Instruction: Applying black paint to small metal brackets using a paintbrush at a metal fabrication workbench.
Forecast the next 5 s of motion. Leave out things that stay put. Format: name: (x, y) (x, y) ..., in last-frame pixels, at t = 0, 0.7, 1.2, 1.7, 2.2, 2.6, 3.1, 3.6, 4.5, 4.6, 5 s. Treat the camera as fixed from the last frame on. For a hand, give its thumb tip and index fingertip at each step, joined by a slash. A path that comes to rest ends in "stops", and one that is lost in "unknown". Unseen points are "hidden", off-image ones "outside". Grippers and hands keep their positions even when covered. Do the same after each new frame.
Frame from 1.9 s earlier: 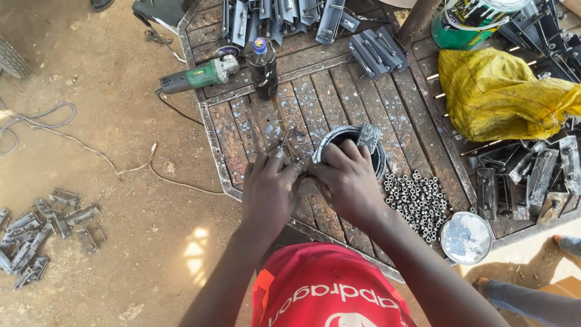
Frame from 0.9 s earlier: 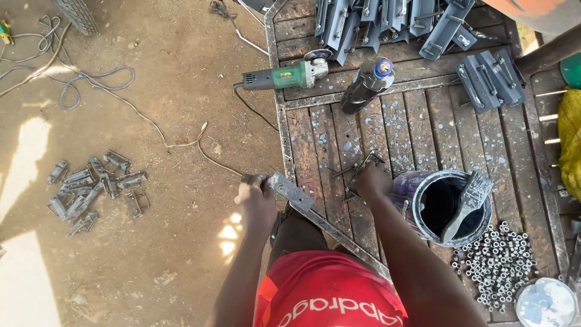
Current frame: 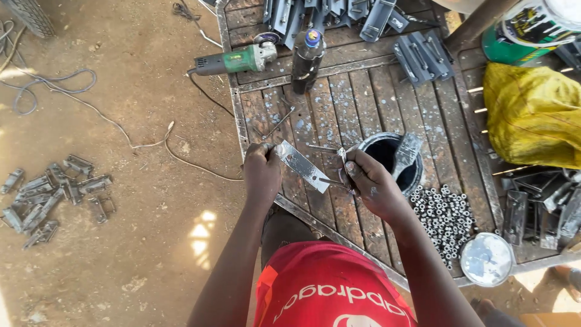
steel angle bracket: (303, 166) (331, 181) (326, 187) (338, 200) (336, 210) (341, 228) (334, 166) (310, 170) (306, 177) (308, 177) (300, 167)
dark two-pronged U-bolt: (338, 166) (349, 192) (348, 198) (346, 204) (326, 214) (329, 236) (339, 157) (324, 173) hidden hidden hidden
left hand: (277, 153)/(280, 154) (307, 165)/(306, 166) (307, 171)/(306, 170) (318, 179)/(316, 177) (323, 189)/(327, 191) (336, 200)/(340, 203) (280, 153)/(279, 145) (327, 204)/(338, 212) (317, 185)/(328, 194) (317, 183)/(326, 198) (292, 179)/(293, 199)
right hand: (351, 162)/(341, 169) (365, 187)/(354, 186) (350, 197)/(353, 180) (349, 200)/(354, 182) (382, 173)/(368, 164) (353, 198)/(340, 198) (347, 173)/(356, 169) (333, 164)/(331, 172) (315, 199)/(322, 199) (314, 199)/(322, 199) (373, 187)/(362, 185)

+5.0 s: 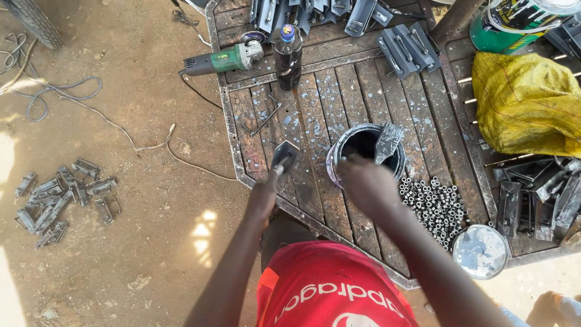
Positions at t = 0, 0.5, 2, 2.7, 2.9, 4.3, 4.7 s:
steel angle bracket: (284, 159) (299, 126) (348, 129) (333, 136) (340, 143) (352, 131) (365, 133)
dark two-pronged U-bolt: hidden hidden (331, 133) (317, 147) (326, 146) (335, 142) (348, 145)
paintbrush: (386, 144) (390, 147) (454, 158) (445, 128) (439, 134) (460, 133) (447, 112)
left hand: (276, 170)/(279, 190) (305, 122)/(272, 131) (333, 120)/(327, 140) (317, 133)/(318, 154) (324, 125)/(326, 148) (345, 170)/(325, 120) (355, 171)/(335, 120)
right hand: (351, 175)/(342, 174) (381, 165)/(381, 158) (455, 157)/(447, 160) (427, 123)/(418, 122) (417, 128)/(406, 125) (460, 127)/(454, 134) (436, 109)/(431, 117)

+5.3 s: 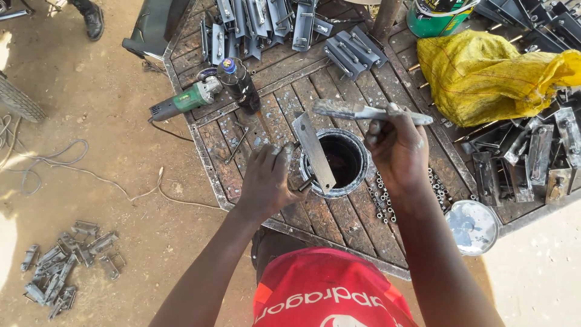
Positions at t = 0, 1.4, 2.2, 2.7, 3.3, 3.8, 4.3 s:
steel angle bracket: (314, 152) (302, 138) (284, 138) (303, 158) (295, 163) (294, 173) (288, 182)
dark two-pronged U-bolt: (300, 170) hidden (285, 165) (296, 180) (265, 170) (265, 177) (266, 184)
paintbrush: (370, 113) (351, 143) (334, 175) (354, 101) (347, 129) (347, 141) (388, 142)
left hand: (311, 195)/(288, 155) (318, 161)/(283, 138) (269, 132)/(296, 164) (295, 157)/(305, 181) (263, 174)/(285, 170) (276, 178)/(291, 157) (277, 192)/(282, 173)
right hand: (390, 108)/(387, 113) (360, 143)/(355, 144) (342, 186)/(330, 181) (354, 115)/(349, 103) (376, 126)/(365, 117) (367, 131)/(358, 127) (379, 141)/(369, 141)

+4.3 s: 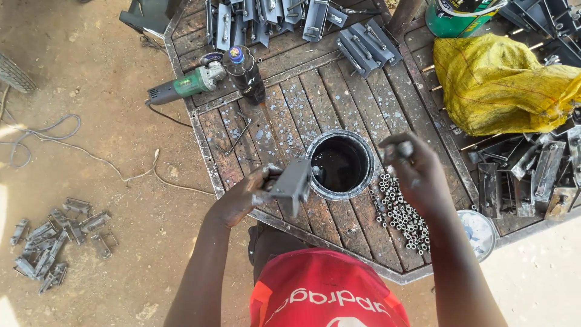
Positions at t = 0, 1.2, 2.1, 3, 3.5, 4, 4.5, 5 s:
steel angle bracket: (291, 183) (262, 162) (182, 150) (263, 136) (308, 141) (321, 147) (317, 139) (317, 83)
dark two-pronged U-bolt: (269, 184) (243, 167) (185, 166) (263, 155) (297, 154) (310, 163) (306, 159) (305, 111)
steel two-pronged U-bolt: (238, 136) (238, 136) (244, 151) (279, 122) (321, 131) (322, 148) (317, 142) (316, 81)
paintbrush: (399, 150) (357, 154) (357, 146) stops
left hand: (280, 195)/(286, 173) (258, 183)/(251, 179) (189, 173)/(185, 173) (274, 175)/(250, 153) (309, 177)/(279, 135) (316, 183)/(294, 137) (311, 177)/(292, 133) (325, 130)/(291, 96)
right hand: (392, 150)/(381, 149) (361, 183)/(369, 174) (252, 149)/(249, 143) (295, 133)/(289, 136) (335, 145)/(331, 142) (329, 149)/(336, 127) (324, 152)/(329, 134) (325, 109)/(339, 93)

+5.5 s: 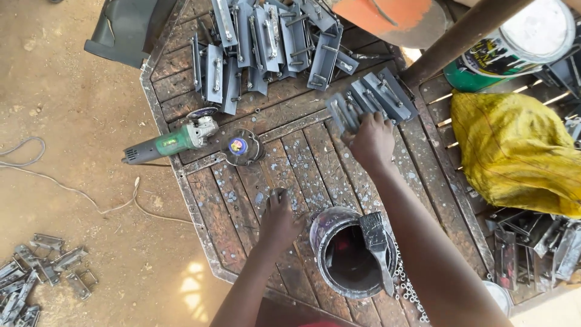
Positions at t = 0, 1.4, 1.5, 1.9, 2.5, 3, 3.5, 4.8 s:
bare welded angle bracket: hidden hidden hidden hidden hidden (545, 270) (335, 231) (247, 247)
shiny two-pronged U-bolt: hidden hidden hidden hidden hidden (562, 255) (324, 214) (243, 239)
left hand: (311, 216)/(286, 193) (473, 257)/(472, 241) (487, 280)/(487, 266) (471, 283)/(460, 279) (470, 280)/(468, 275) (490, 281)/(480, 270) (320, 234)/(314, 218) (253, 263)/(254, 257)
right hand: (349, 134)/(363, 123) (543, 270)/(564, 275) (562, 263)/outside (544, 245)/(578, 249) (564, 244)/outside (544, 265)/(537, 259) (346, 250)/(356, 213) (269, 266)/(272, 258)

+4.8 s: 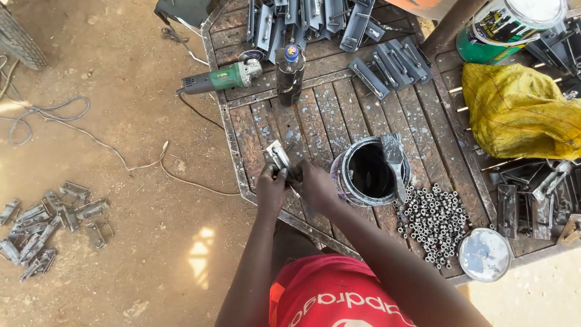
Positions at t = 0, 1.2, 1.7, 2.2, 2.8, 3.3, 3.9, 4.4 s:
paintbrush: (395, 163) (395, 163) (395, 163) (395, 163) (394, 160) (411, 150) (369, 167) (399, 166)
bare welded angle bracket: (281, 162) (267, 171) (287, 186) (298, 170) (297, 163) (296, 162) (310, 154) (332, 154)
shiny two-pronged U-bolt: (278, 156) (290, 157) (288, 140) stops
left hand: (286, 172)/(286, 171) (262, 179)/(263, 177) (265, 179)/(278, 179) (277, 176)/(280, 180) (275, 171)/(283, 175) (278, 166)/(283, 169) (290, 158)/(290, 154) (310, 160)/(308, 150)
right hand: (297, 183)/(300, 177) (297, 182)/(294, 172) (308, 161)/(306, 157) (330, 152)/(333, 147) (383, 190)/(407, 185) (423, 164)/(426, 155) (366, 172)/(366, 165) (411, 166)/(411, 164)

